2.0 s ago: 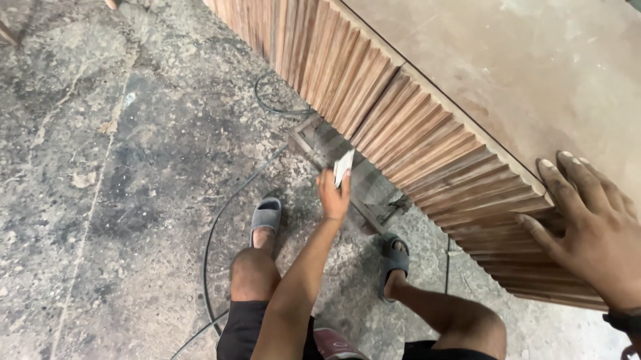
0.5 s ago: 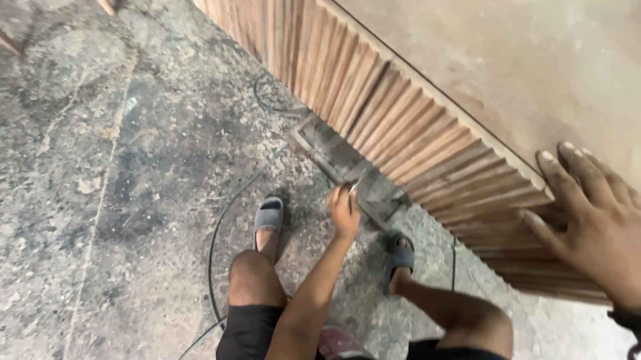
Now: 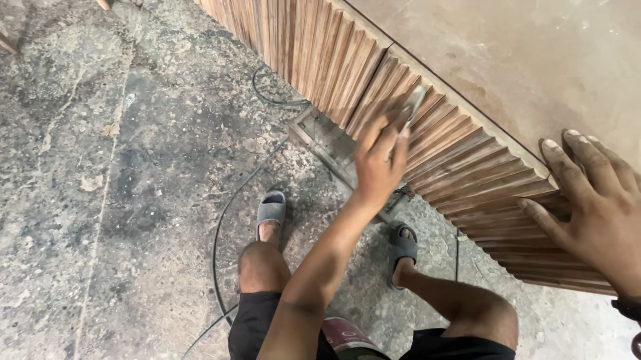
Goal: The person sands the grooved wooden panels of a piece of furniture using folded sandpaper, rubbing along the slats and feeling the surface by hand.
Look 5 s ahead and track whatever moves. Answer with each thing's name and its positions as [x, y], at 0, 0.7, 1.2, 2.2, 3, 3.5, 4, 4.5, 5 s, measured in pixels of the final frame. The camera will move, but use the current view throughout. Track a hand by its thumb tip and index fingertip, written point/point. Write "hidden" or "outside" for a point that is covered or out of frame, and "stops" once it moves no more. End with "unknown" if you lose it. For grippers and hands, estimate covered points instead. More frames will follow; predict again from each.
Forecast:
folded white sandpaper: [413, 105] [440, 108] [411, 139] [383, 154] [412, 106] [379, 141] [369, 149] [403, 118] [361, 163]
left hand: [407, 128]/[406, 117] [419, 124]/[426, 105] [404, 149]/[408, 133] [380, 157]/[380, 147] [418, 109]/[406, 103] [388, 140]/[374, 132] [385, 146]/[369, 136] [410, 124]/[394, 112] [364, 164]/[359, 156]

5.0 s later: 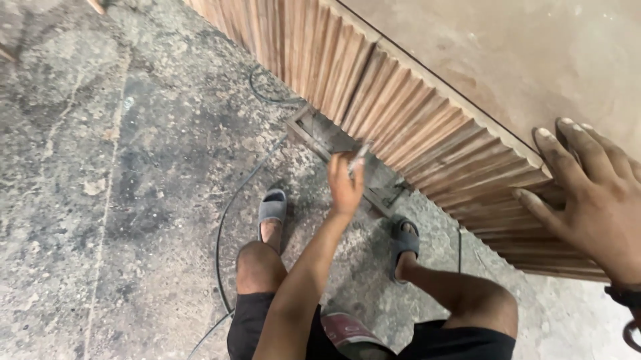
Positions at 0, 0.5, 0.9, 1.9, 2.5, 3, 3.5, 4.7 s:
folded white sandpaper: [358, 160] [398, 140] [449, 100] [376, 155] [408, 126] [402, 142] [423, 97] [423, 117]
left hand: [360, 161]/[355, 153] [393, 152]/[393, 134] [423, 118]/[430, 99] [363, 149]/[362, 141] [394, 138]/[390, 136] [396, 139]/[392, 130] [425, 105]/[408, 100] [426, 124]/[411, 114]

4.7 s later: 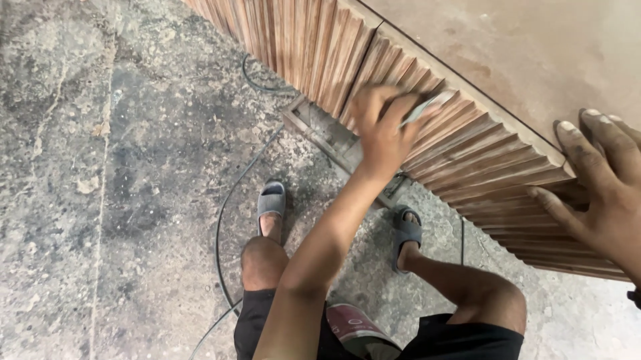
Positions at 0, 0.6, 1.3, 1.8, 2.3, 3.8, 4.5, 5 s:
folded white sandpaper: [425, 108] [368, 178] [381, 339] [423, 345] outside [483, 203] [477, 196] [441, 209]
left hand: [428, 116]/[412, 106] [374, 180]/[366, 171] [375, 320]/[378, 303] [394, 340]/[384, 291] [350, 170]/[400, 112] [364, 153]/[410, 96] stops
right hand: [538, 193]/[565, 127] [544, 195]/[573, 135] [447, 323]/[465, 291] outside/[417, 339] outside/[437, 351] [486, 193]/[492, 196] [476, 189]/[484, 191] [444, 206]/[449, 208]

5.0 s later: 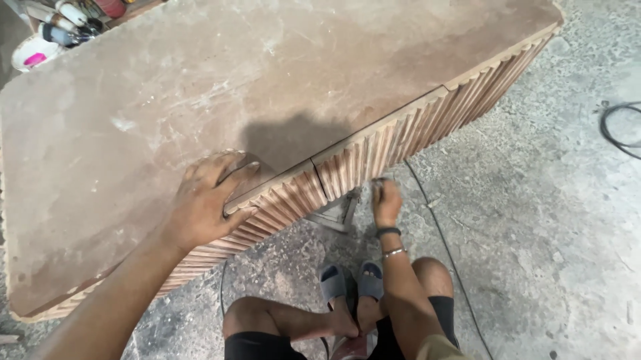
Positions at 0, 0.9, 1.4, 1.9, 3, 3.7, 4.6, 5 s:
folded white sandpaper: [379, 185] [382, 155] [378, 172] [378, 167] [378, 167] [379, 171] [394, 166] [390, 166]
left hand: [250, 210]/[252, 163] [250, 210]/[250, 163] [254, 210]/[253, 162] [258, 207]/[256, 160] [259, 206]/[256, 160] [260, 206]/[254, 163] [263, 210]/[262, 166] [267, 205]/[265, 161]
right hand: [380, 181]/[384, 180] [384, 163]/[387, 140] [377, 174]/[380, 161] [380, 167]/[381, 157] [369, 176]/[386, 161] [375, 175]/[370, 182] [388, 176]/[385, 174] [388, 166]/[384, 176]

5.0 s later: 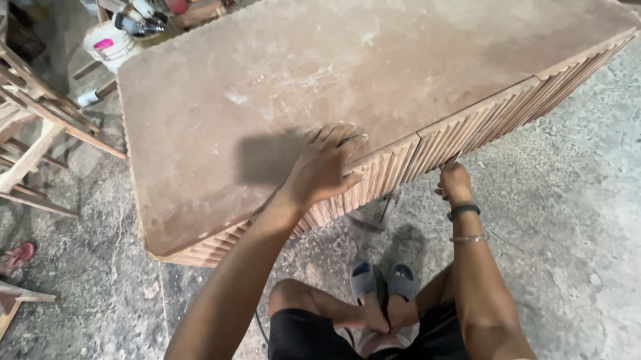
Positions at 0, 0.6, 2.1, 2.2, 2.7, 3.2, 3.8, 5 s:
folded white sandpaper: [450, 163] hidden [479, 235] [483, 240] [468, 211] [485, 176] [458, 165] [461, 156]
left hand: [361, 175]/[363, 136] [359, 174]/[362, 134] [349, 174]/[342, 138] [347, 174]/[340, 139] [346, 174]/[343, 140] [343, 174]/[339, 138] [336, 180]/[335, 141] [357, 182]/[348, 140]
right hand: [449, 162]/[442, 172] [441, 172]/[440, 166] [499, 220]/[471, 208] [504, 226]/[477, 211] [469, 210]/[458, 196] [487, 169]/[483, 160] [452, 174]/[454, 173] [442, 168]/[448, 164]

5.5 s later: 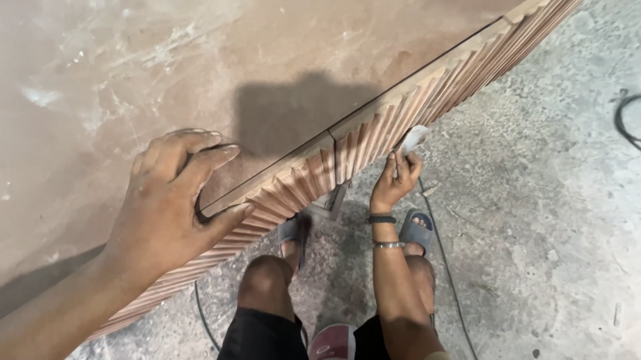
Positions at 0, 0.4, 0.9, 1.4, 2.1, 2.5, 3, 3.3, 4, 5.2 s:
folded white sandpaper: [413, 141] [416, 131] [416, 137] [429, 136] [411, 137] [410, 137] [411, 144] [408, 148] [409, 143] [424, 154]
left hand: [247, 211]/[229, 149] [141, 285]/[156, 209] [128, 282]/[140, 215] [124, 278]/[136, 211] [126, 280]/[137, 212] [126, 276]/[136, 209] [127, 276]/[136, 208] [128, 278]/[139, 210] [127, 278]/[139, 209] [123, 273]/[132, 206]
right hand: [392, 153]/[398, 148] [394, 151]/[398, 145] [394, 152]/[400, 148] [410, 153]/[415, 149] [394, 152]/[401, 151] [392, 152]/[400, 151] [390, 159]/[399, 151] [387, 155]/[395, 155] [392, 152]/[396, 152] [398, 159]/[405, 158]

